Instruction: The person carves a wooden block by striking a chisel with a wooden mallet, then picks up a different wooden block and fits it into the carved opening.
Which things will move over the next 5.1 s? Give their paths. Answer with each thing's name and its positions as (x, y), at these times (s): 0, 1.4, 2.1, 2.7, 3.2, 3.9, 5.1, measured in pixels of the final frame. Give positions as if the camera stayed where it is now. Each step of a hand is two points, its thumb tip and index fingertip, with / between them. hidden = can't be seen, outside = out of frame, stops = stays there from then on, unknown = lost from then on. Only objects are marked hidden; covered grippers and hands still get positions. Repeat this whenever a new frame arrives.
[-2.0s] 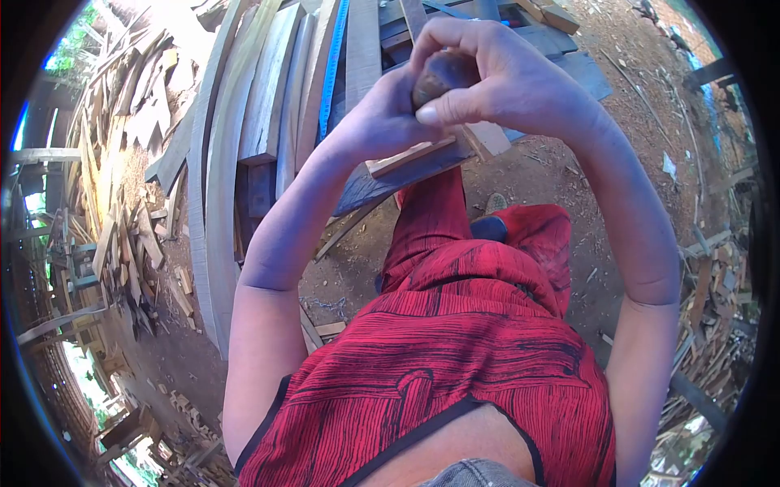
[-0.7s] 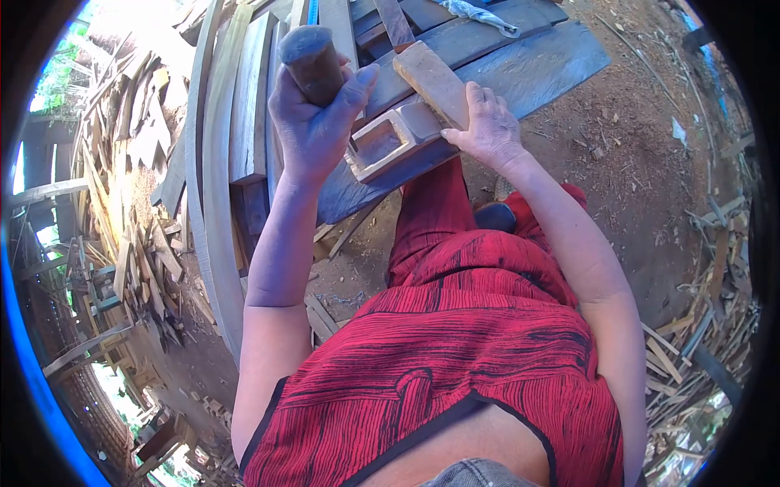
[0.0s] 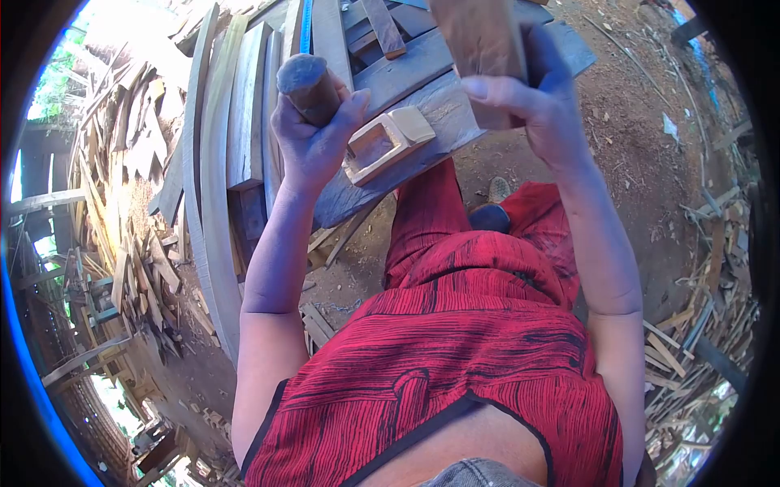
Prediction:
solid rectangular wooden mallet block: (480, 51) (322, 109) (331, 113) (255, 125) (218, 100) (182, 99) (87, 233)
left hand: (357, 96)/(339, 91) (342, 132)/(328, 122) (351, 110)/(338, 109) (390, 82)/(379, 78) (447, 66)/(438, 58) (446, 78)/(438, 68) (443, 89)/(436, 76)
right hand: (474, 85)/(479, 24) (425, 189)/(402, 87) (478, 243)/(517, 83) (459, 272)/(479, 74) (455, 271)/(485, 121) (439, 269)/(471, 100) (441, 295)/(437, 115)

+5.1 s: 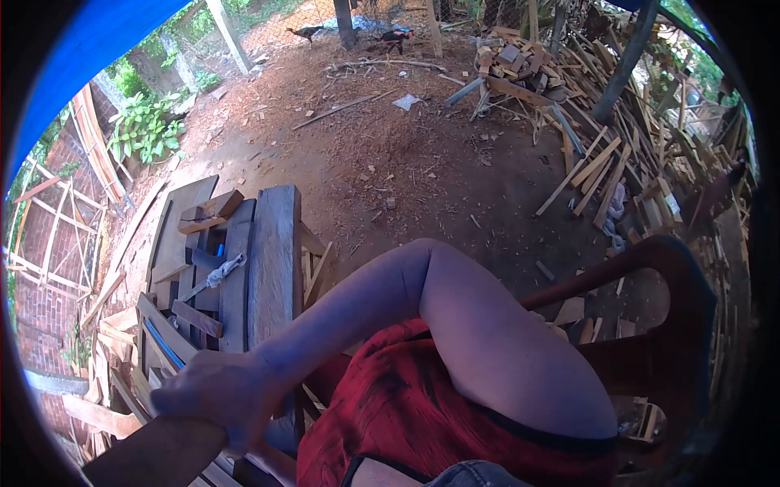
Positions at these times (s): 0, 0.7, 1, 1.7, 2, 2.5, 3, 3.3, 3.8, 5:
solid rectangular wooden mallet block: (163, 454) (159, 444) (178, 440) (190, 422) (205, 418) (191, 446) (172, 439) (168, 440) (199, 429) (252, 357)
left hand: (225, 356)/(219, 354) (245, 329)/(238, 324) (240, 337)/(232, 331) (231, 411)/(224, 406) (228, 412)/(213, 408) (248, 420)/(220, 418) (246, 420)/(216, 418) (246, 426)/(215, 426) (237, 418)/(204, 420) (210, 425)/(203, 430)
right hand: (238, 434)/(188, 408) (243, 432)/(194, 405) (247, 421)/(201, 397) (234, 401)/(197, 385) (246, 402)/(213, 388) (222, 423)/(188, 411) (205, 427)/(171, 403) (212, 422)/(176, 402) (233, 418)/(197, 400) (286, 369)/(272, 339)

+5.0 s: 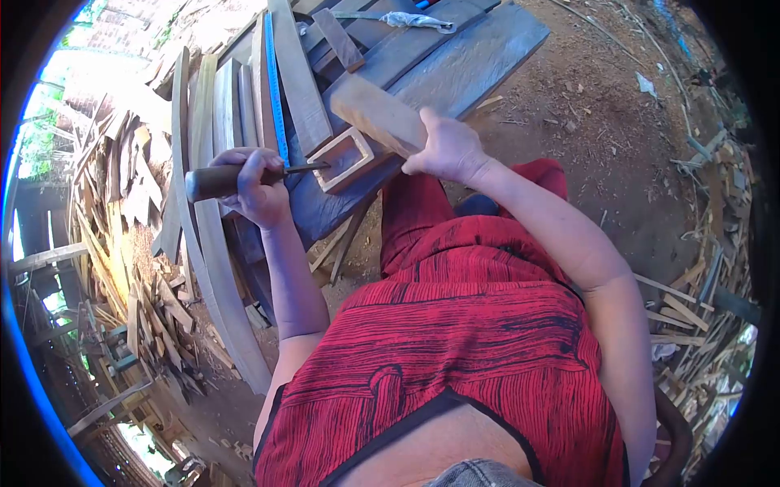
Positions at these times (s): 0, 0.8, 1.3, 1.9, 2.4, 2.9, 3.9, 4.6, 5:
chisel with dark wooden handle: (250, 178) (274, 144) (277, 152) hidden hidden hidden (246, 180) (268, 150) (280, 140)
solid rectangular wooden mallet block: (385, 118) (393, 118) (357, 54) (189, 161) (263, 127) (193, 132) (381, 120) (389, 133) (393, 132)
left hand: (258, 155)/(241, 156) (294, 126)/(282, 118) (301, 138)/(286, 124) (300, 144)/(275, 125) (300, 154)/(285, 132) (275, 157)/(261, 132) (248, 155)/(239, 160) (292, 132)/(275, 126) (314, 130)/(300, 123)
right hand: (411, 164)/(426, 122) (416, 166)/(432, 133) (385, 115)/(401, 62) (308, 169)/(291, 104) (350, 143)/(328, 78) (302, 152)/(265, 78) (412, 172)/(430, 129) (416, 186)/(433, 146) (417, 183)/(434, 146)

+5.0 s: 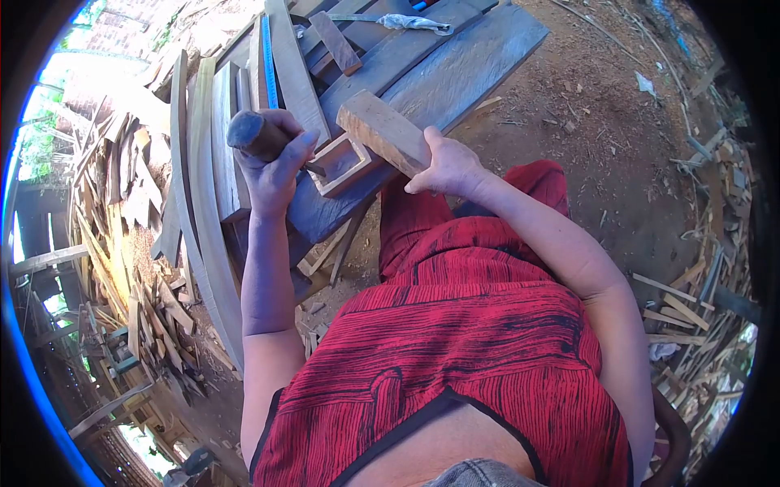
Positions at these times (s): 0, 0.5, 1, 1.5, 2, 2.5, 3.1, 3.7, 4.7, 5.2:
chisel with dark wooden handle: (275, 146) (268, 147) (261, 149) (255, 150) (261, 164) (267, 179) (262, 173) (246, 180) (281, 146) hidden
solid rectangular wooden mallet block: (390, 135) (271, 128) (267, 130) (193, 65) (186, 122) (286, 128) (229, 66) (470, 61) (455, 54) (195, 90)
left hand: (309, 136)/(296, 129) (313, 137)/(296, 118) (303, 145)/(303, 138) (297, 156)/(281, 132) (277, 158)/(264, 146) (303, 163)/(284, 141) (292, 165)/(274, 144) (248, 158)/(238, 157) (315, 134)/(304, 132) (287, 149)/(277, 137)
right hand: (414, 186)/(431, 149) (347, 163)/(345, 77) (371, 147)/(346, 85) (305, 158)/(296, 54) (307, 192)/(291, 99) (374, 153)/(358, 90) (331, 161)/(322, 45) (457, 141)/(444, 87) (437, 138)/(452, 40) (316, 166)/(306, 64)

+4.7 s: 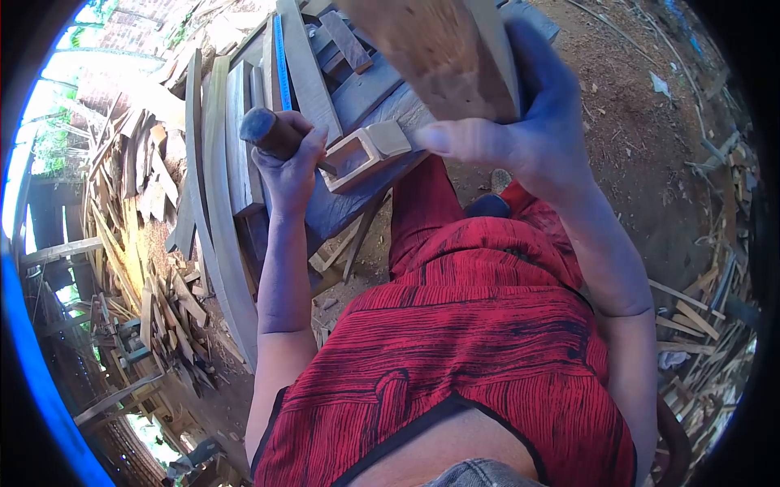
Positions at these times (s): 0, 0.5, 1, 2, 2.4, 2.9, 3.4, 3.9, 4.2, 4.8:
chisel with dark wooden handle: (288, 142) hidden hidden (272, 158) (275, 172) (253, 186) (288, 139) (295, 142) (290, 134) (292, 144)
solid rectangular wooden mallet block: (445, 49) (194, 93) (261, 136) (191, 80) (348, 48) (415, 106) (412, 106) (412, 106) (414, 106) (349, 53)
left hand: (320, 131)/(309, 129) (296, 145)/(286, 134) (288, 153)/(281, 143) (303, 148)/(287, 141) (306, 158)/(291, 151) (261, 158)/(255, 165) (322, 128)/(312, 130) (331, 133)/(319, 133) (323, 125)/(314, 131) (326, 132)/(317, 138)
right hand: (428, 132)/(443, 35) (306, 160)/(295, 65) (343, 168)/(317, 95) (313, 155)/(295, 46) (413, 117)/(408, 48) (440, 149)/(451, 112) (442, 151)/(452, 112) (443, 149)/(451, 113) (443, 146)/(452, 111) (343, 136)/(323, 51)

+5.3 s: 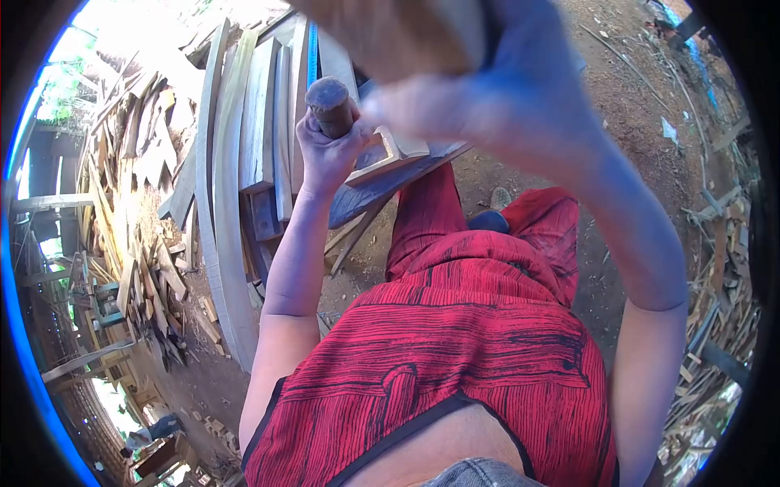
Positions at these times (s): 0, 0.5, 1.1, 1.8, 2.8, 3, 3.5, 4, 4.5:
chisel with dark wooden handle: (336, 119) (332, 130) (322, 130) (319, 137) (310, 121) (328, 129) (340, 129) (344, 120) (354, 122)
solid rectangular wooden mallet block: (408, 30) (350, 85) (377, 17) (369, 70) (430, 116) (434, 115) (441, 117) stops
left hand: (373, 117)/(359, 123) (375, 118)/(362, 121) (359, 128)/(347, 126) (359, 134)/(343, 130) (347, 114)/(333, 111) (354, 125)/(337, 116) (366, 114)/(352, 113) (374, 107)/(359, 106) (388, 118)/(370, 114)
right hand: (404, 114)/(394, 26) (430, 136)/(430, 70) (368, 126)/(374, 17) (423, 149)/(421, 86) (452, 159)/(466, 133) (455, 160)/(469, 133) (458, 167)/(470, 137) (455, 167)/(469, 137) (446, 166)/(470, 135)

